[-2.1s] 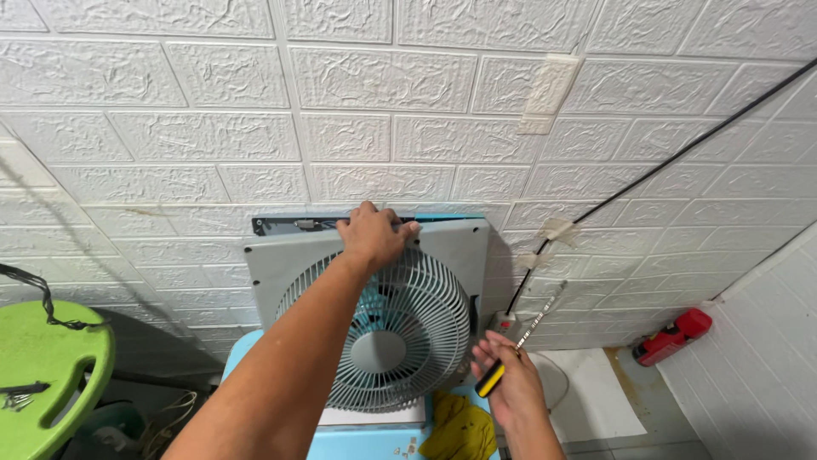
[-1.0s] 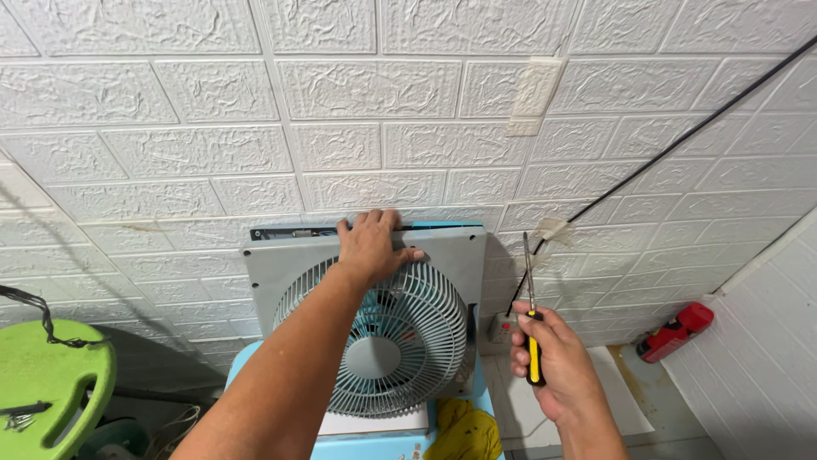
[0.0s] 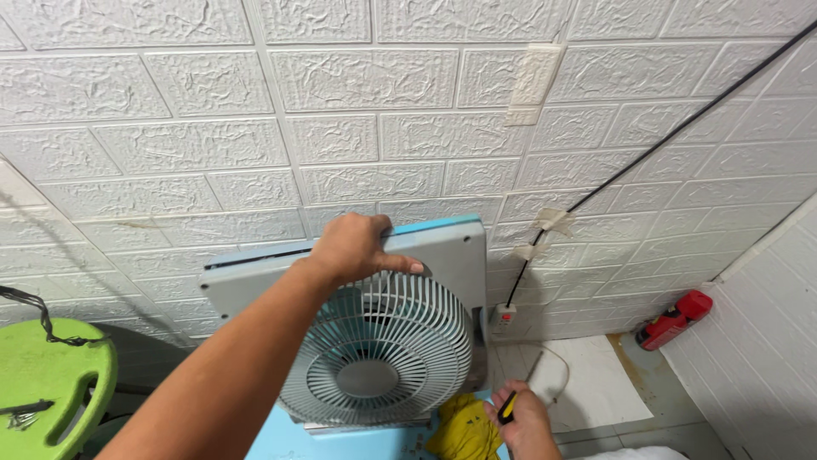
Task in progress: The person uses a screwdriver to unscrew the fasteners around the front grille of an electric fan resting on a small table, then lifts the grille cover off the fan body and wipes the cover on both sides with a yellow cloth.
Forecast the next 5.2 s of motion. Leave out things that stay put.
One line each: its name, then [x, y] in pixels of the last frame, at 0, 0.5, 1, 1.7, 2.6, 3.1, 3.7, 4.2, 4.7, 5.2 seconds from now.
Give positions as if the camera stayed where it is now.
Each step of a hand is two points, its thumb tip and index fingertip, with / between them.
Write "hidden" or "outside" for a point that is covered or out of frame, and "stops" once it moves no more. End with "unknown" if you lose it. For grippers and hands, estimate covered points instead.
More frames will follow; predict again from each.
yellow and black screwdriver: [518, 394] [554, 313] [564, 233] [530, 221] [319, 337] [309, 327] [311, 331] [310, 332] [307, 328] [309, 291]
grey fan grille cover: [364, 342] [391, 322] [412, 304] [404, 307] [405, 311] [407, 311] [405, 311] [403, 312] [406, 312] [397, 311]
blue fan body with blades: [364, 326] [390, 308] [404, 294] [398, 295] [397, 299] [397, 298] [396, 300] [394, 299] [398, 301] [390, 299]
left hand: [420, 274]/[380, 245] [350, 222]/[319, 215] [317, 247]/[314, 243] [312, 264]/[289, 227] [319, 263]/[308, 226] [324, 264]/[307, 227] [325, 263]/[304, 227] [323, 264]/[305, 228] [323, 268]/[303, 230] [317, 265]/[296, 227]
right hand: [514, 382]/[507, 380] [548, 304]/[548, 305] [547, 225]/[551, 223] [518, 212]/[522, 205] [314, 329]/[307, 317] [312, 313]/[300, 311] [303, 320]/[304, 309] [300, 324]/[302, 310] [306, 305]/[297, 302] [308, 317]/[317, 294]

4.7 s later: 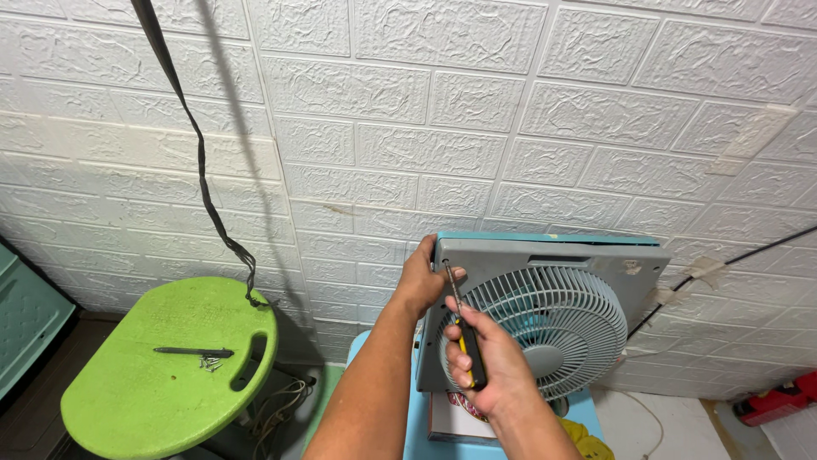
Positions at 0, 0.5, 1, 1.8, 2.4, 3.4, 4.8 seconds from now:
yellow and black screwdriver: [463, 327] [454, 293] [474, 327] [459, 295] [460, 319] [471, 317] [472, 316]
left hand: [462, 275]/[443, 236] [460, 271]/[440, 233] [462, 273]/[442, 236] [453, 272]/[431, 235] [454, 254]/[429, 232] [451, 256]/[426, 236] [445, 256]/[433, 236]
right hand: [468, 306]/[452, 301] [453, 318]/[460, 298] [489, 319]/[462, 300] [453, 322]/[470, 299] [481, 316]/[447, 303] [498, 308]/[478, 287] [482, 308]/[464, 294]

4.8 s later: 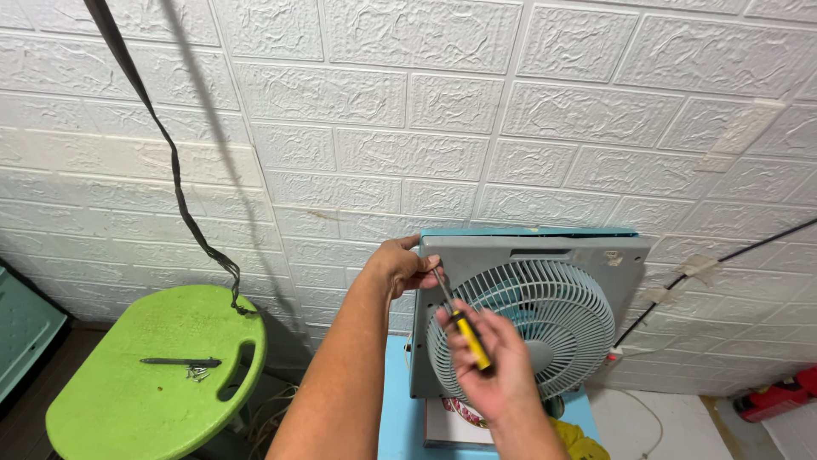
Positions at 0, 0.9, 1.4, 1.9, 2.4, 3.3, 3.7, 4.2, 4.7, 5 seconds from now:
yellow and black screwdriver: [461, 321] [441, 320] [446, 326] [448, 327] [442, 324] [462, 323] [445, 307] [451, 322] [459, 326] [447, 317]
left hand: [436, 259]/[424, 238] [429, 260]/[414, 236] [420, 259]/[418, 237] [423, 245]/[423, 230] [426, 240]/[421, 233] [442, 260]/[421, 235] [438, 261]/[417, 236] [436, 260]/[418, 235] stops
right hand: [471, 313]/[453, 298] [453, 326]/[429, 307] [432, 339]/[443, 315] [453, 327]/[447, 315] [443, 312]/[430, 310] [483, 319]/[457, 306] [438, 335]/[455, 314] [462, 327]/[445, 316] [475, 327]/[449, 313] [450, 314]/[443, 301]

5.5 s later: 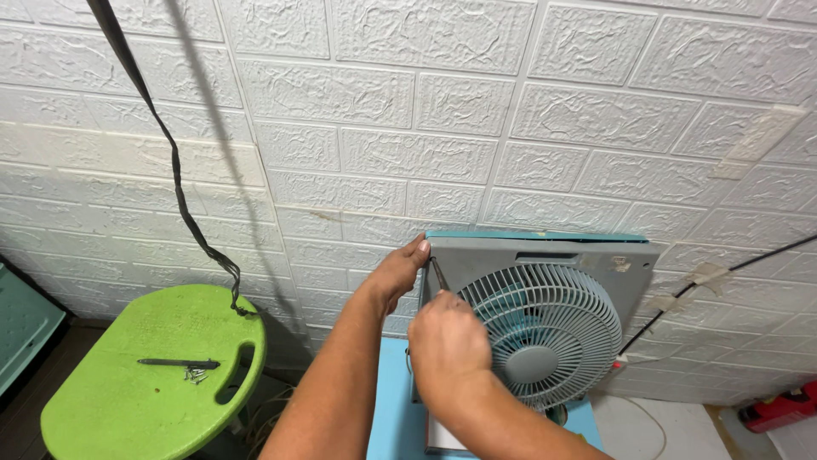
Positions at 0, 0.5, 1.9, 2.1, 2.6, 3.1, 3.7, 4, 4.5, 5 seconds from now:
yellow and black screwdriver: [444, 287] [457, 304] [516, 243] [515, 252] [526, 315] [317, 358] [207, 388] [207, 384] [197, 381] [196, 379]
left hand: [428, 244]/[424, 235] [425, 245]/[425, 235] [449, 270]/[423, 254] [447, 272]/[431, 253] [438, 264]/[409, 246] [314, 365]/[333, 357] [203, 377]/[197, 397] [205, 371]/[192, 392] [189, 366]/[168, 373] [436, 264]/[412, 242]
right hand: [445, 320]/[450, 308] [460, 398]/[460, 310] [510, 268]/[517, 254] [508, 276]/[513, 255] [505, 321]/[511, 304] [339, 384]/[320, 350] [348, 448]/[346, 433] outside/[371, 451] [490, 420]/[482, 408] [532, 267]/[550, 233]

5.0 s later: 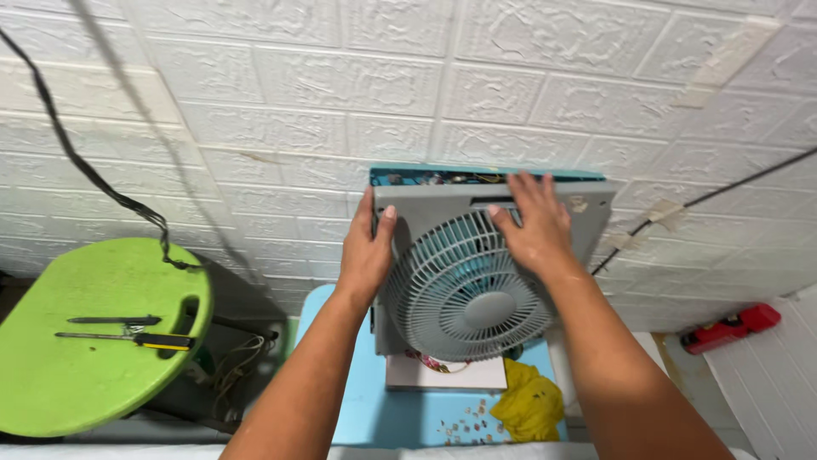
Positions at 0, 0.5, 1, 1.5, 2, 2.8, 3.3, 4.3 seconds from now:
grey fan grille cover: [483, 279] [485, 291] [484, 312] [510, 385] [506, 417] [449, 431] [448, 356] [472, 342]
left hand: [390, 210]/[366, 187] [378, 226]/[373, 212] [383, 286]/[379, 264] [382, 399]/[375, 357] [323, 385]/[328, 383] [295, 425]/[306, 434] [339, 399]/[356, 406] [144, 309]/[136, 304]
right hand: [491, 210]/[511, 174] [493, 243]/[514, 202] [544, 278]/[560, 250] [560, 391]/[575, 349] [573, 453]/[580, 421] outside [522, 363]/[517, 325] [538, 334]/[532, 311]

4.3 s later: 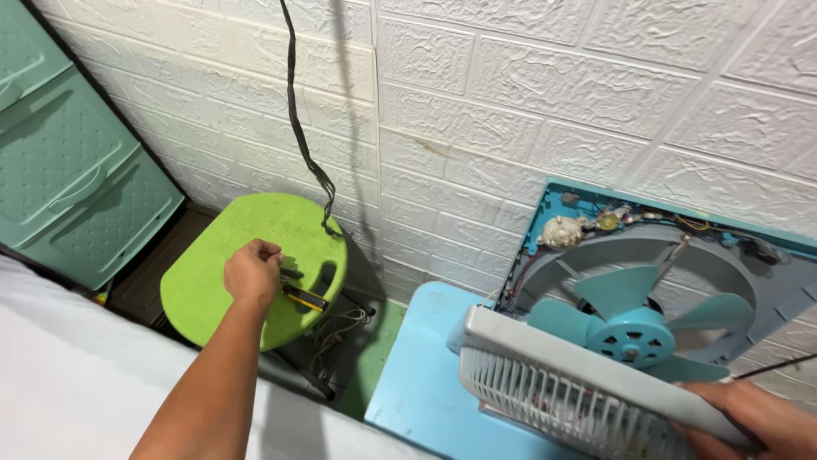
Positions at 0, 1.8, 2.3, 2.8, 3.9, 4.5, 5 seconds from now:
grey fan grille cover: [581, 394] [340, 347] [491, 340] [641, 361] [663, 371] [662, 367] [640, 362]
yellow cloth: hidden outside outside outside [678, 290] [659, 294] [647, 294]
left hand: [281, 257]/[276, 251] [252, 389]/[257, 370] [348, 345]/[375, 307] [530, 363]/[533, 287] [522, 347]/[544, 293] [511, 365]/[537, 309] [516, 368]/[527, 304]
right hand: [678, 419]/[676, 390] outside outside outside [596, 306]/[577, 269] [598, 267]/[611, 218] [601, 266]/[608, 225]

